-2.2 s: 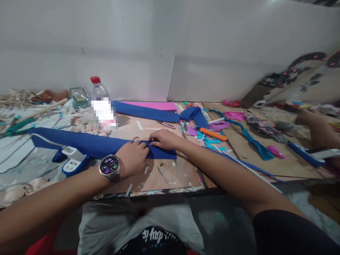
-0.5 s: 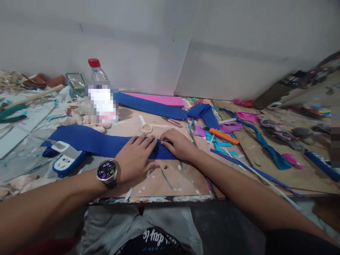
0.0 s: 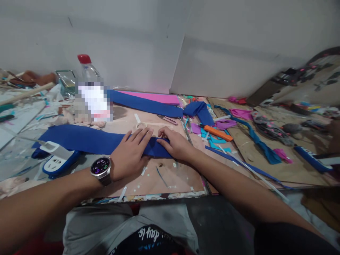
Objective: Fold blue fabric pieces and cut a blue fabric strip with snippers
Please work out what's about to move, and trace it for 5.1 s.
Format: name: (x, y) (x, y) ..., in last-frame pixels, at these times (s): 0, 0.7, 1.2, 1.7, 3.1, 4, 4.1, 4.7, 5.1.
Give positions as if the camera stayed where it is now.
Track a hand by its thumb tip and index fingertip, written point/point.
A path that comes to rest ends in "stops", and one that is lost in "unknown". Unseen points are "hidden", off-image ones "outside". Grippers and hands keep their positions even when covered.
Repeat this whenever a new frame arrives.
long blue fabric strip: (102, 142) (101, 142) (102, 142) (99, 143) (99, 145) (96, 145) stops
left hand: (148, 153)/(153, 131) (141, 151)/(154, 132) (136, 151)/(154, 138) (133, 150)/(149, 138) (154, 163)/(155, 143) (147, 153)/(153, 141) (148, 153)/(154, 142) (146, 155)/(159, 147) (150, 159)/(160, 151)
right hand: (158, 140)/(158, 136) (156, 148)/(153, 134) (160, 142)/(158, 137) stops

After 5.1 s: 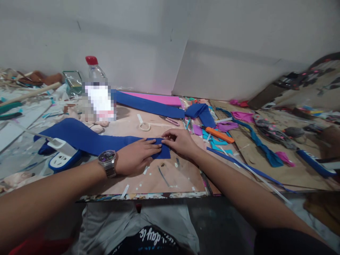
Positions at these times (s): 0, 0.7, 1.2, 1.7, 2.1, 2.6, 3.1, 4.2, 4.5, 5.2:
left hand: (152, 158)/(162, 151) (158, 163)/(163, 152) (158, 164)/(162, 150) (158, 164)/(162, 150) (159, 163)/(162, 148) (159, 164)/(162, 147) stops
right hand: (162, 141)/(162, 138) (166, 141)/(161, 140) (170, 138)/(162, 139) (166, 140)/(162, 140) (165, 139)/(161, 140) (164, 144)/(159, 140) stops

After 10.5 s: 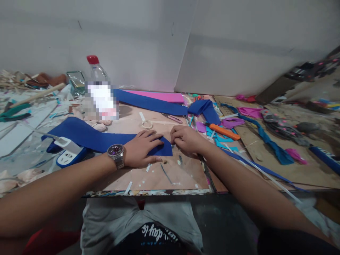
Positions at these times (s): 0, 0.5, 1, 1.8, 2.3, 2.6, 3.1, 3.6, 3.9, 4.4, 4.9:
right hand: (176, 139)/(172, 145) (175, 139)/(168, 144) (174, 142)/(165, 146) (174, 139)/(166, 139) (168, 140)/(164, 139) (167, 140)/(163, 138) (167, 139)/(163, 137) (171, 139)/(165, 142) (176, 140)/(172, 146) (169, 141)/(166, 140) (168, 141)/(166, 140)

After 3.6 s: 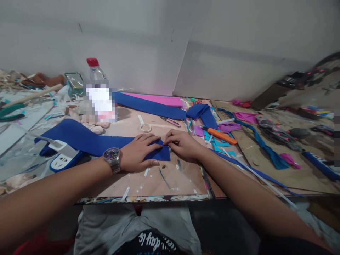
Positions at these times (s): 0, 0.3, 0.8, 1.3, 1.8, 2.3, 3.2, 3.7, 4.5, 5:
left hand: (160, 165)/(163, 147) (160, 164)/(163, 148) (160, 164)/(163, 147) (159, 164)/(163, 147) (160, 164)/(163, 147) (160, 165)/(163, 147) (159, 165)/(163, 147) (159, 164)/(163, 147) (159, 161)/(163, 144) (156, 143)/(156, 145)
right hand: (169, 143)/(163, 146) (174, 144)/(170, 149) (167, 144)/(164, 143) (167, 144)/(164, 143) (165, 145)/(163, 143) (164, 146)/(161, 144) (166, 145)/(161, 142) (163, 143)/(161, 142) (162, 142)/(161, 143) (159, 145)/(158, 146)

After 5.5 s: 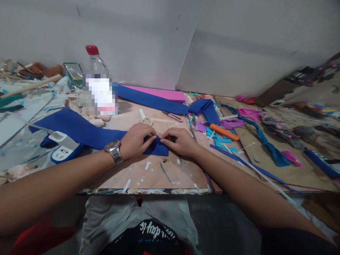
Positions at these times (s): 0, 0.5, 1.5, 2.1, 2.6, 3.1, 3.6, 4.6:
left hand: (156, 137)/(157, 138) (157, 148)/(162, 139) (157, 148)/(161, 136) (157, 148)/(163, 140) (158, 148)/(159, 141) (160, 152)/(162, 141) stops

